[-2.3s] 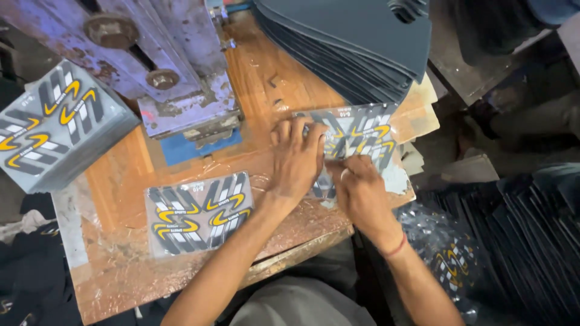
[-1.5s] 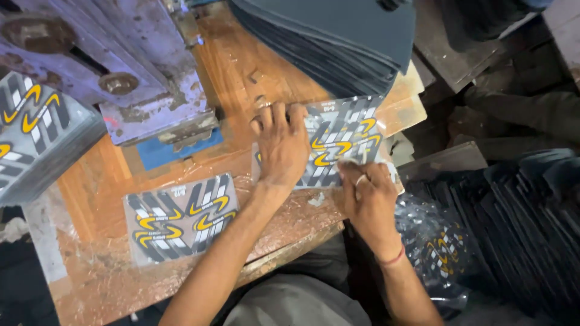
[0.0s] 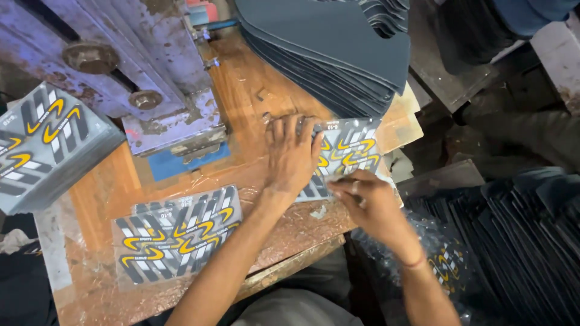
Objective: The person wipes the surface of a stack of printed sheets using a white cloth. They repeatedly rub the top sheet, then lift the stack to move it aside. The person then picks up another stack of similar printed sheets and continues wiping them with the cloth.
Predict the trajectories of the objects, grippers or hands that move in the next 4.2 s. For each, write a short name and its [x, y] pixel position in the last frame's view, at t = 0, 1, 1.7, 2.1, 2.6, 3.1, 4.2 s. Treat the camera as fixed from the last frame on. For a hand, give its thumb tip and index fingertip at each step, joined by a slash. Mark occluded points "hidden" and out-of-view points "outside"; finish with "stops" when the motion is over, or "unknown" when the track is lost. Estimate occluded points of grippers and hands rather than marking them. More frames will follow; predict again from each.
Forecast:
small white cloth: [337, 183] [390, 207] [331, 158] [332, 121] [367, 157] [384, 217] [353, 173]
clear sheet with grey and yellow print: [328, 156] [335, 167] [176, 242] [176, 242] [176, 242] [176, 242] hidden
clear sheet with grey and yellow print: hidden hidden [323, 161] [323, 161] [323, 161] [325, 163] [176, 240]
left hand: [322, 135]/[315, 119] [320, 152]/[318, 147] [317, 145]/[306, 119] [317, 146]/[314, 125] [317, 148]/[315, 130] [318, 147]/[315, 138] [316, 145]/[318, 127]
right hand: [340, 191]/[332, 182] [403, 213]/[404, 198] [328, 173]/[327, 158] [334, 131]/[335, 121] [362, 163]/[366, 155] [388, 229]/[389, 218] [355, 183]/[350, 179]

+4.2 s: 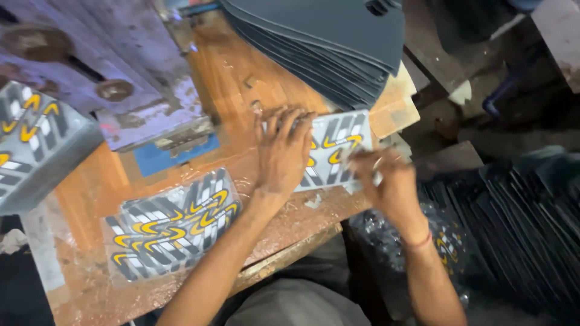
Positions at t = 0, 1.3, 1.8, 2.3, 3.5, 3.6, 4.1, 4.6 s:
small white cloth: [352, 160] [339, 116] [367, 149] [344, 223] [387, 187] [370, 172] [351, 214] [385, 207]
clear sheet with grey and yellow print: hidden [324, 151] [324, 151] [324, 151] [173, 235] stops
left hand: [313, 133]/[314, 114] [316, 141]/[300, 110] [318, 132]/[315, 114] [319, 133]/[319, 123] [284, 134]/[283, 125] [291, 134]/[286, 126] [310, 138]/[295, 126] [299, 150]/[287, 145]
right hand: [354, 171]/[348, 167] [343, 125]/[343, 119] [376, 155]/[366, 145] [354, 232]/[348, 220] [389, 197]/[395, 178] [373, 178]/[379, 160] [355, 217]/[351, 205] [392, 216]/[395, 194]

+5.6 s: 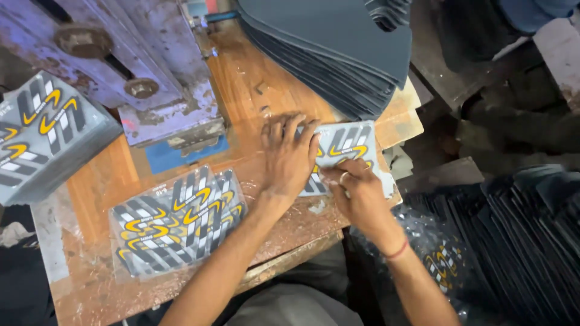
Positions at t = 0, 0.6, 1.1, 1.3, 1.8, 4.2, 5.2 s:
small white cloth: [324, 176] [348, 193] [407, 211] [403, 215] [396, 209] hidden [352, 128]
clear sheet with grey and yellow print: [324, 158] [324, 158] [330, 154] [329, 158] [326, 173] [209, 235] [209, 235]
left hand: [318, 137]/[315, 119] [316, 138]/[321, 121] [327, 134]/[321, 133] [325, 131]/[317, 130] [331, 206]/[323, 193] outside [334, 137]/[326, 116]
right hand: [335, 179]/[327, 170] [352, 202]/[351, 202] [414, 222]/[416, 211] [412, 225]/[414, 213] [409, 221]/[411, 209] unknown

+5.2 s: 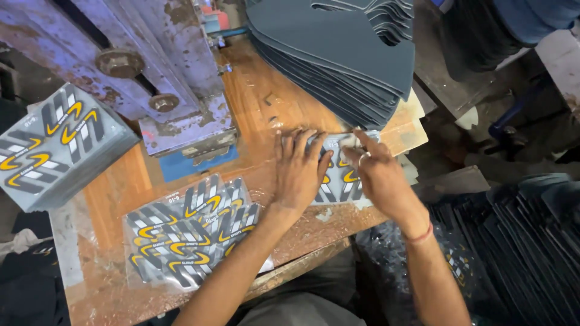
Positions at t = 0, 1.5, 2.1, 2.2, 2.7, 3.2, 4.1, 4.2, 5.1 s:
small white cloth: [349, 145] [351, 222] [413, 214] [394, 192] [336, 191] [378, 173] [388, 234] [389, 234] [333, 165]
clear sheet with grey and yellow print: [333, 168] [328, 168] [179, 233] [180, 228] [180, 228] [180, 228] [180, 228] [180, 228] hidden
clear sheet with grey and yellow print: hidden hidden [330, 173] [330, 173] [330, 173] [330, 173] [333, 171] [334, 167] [183, 210]
left hand: [332, 153]/[324, 133] [325, 155]/[332, 140] [235, 208]/[238, 184] [284, 200]/[280, 163] [326, 159]/[321, 139] [324, 157]/[320, 140] [348, 166]/[336, 145] [343, 164]/[336, 150] [326, 151]/[321, 131]
right hand: [360, 165]/[345, 146] [357, 226]/[356, 217] [413, 217]/[421, 201] [392, 198]/[400, 179] [336, 186]/[337, 184] [381, 170]/[382, 162] [388, 236]/[391, 224] [391, 238]/[394, 225] [336, 169]/[336, 168]

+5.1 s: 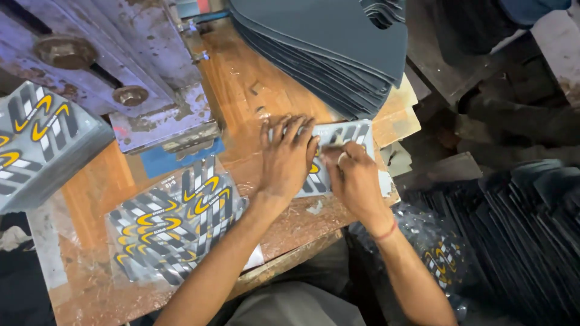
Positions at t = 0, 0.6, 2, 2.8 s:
small white cloth: [326, 154] [354, 182] [380, 177] [384, 152]
left hand: [318, 140]/[312, 119] [315, 140]/[316, 123] [275, 175]/[266, 137] [314, 135]/[313, 121]
right hand: [329, 158]/[329, 157] [353, 189]/[354, 184] [376, 179]/[378, 167] [388, 159]/[387, 154]

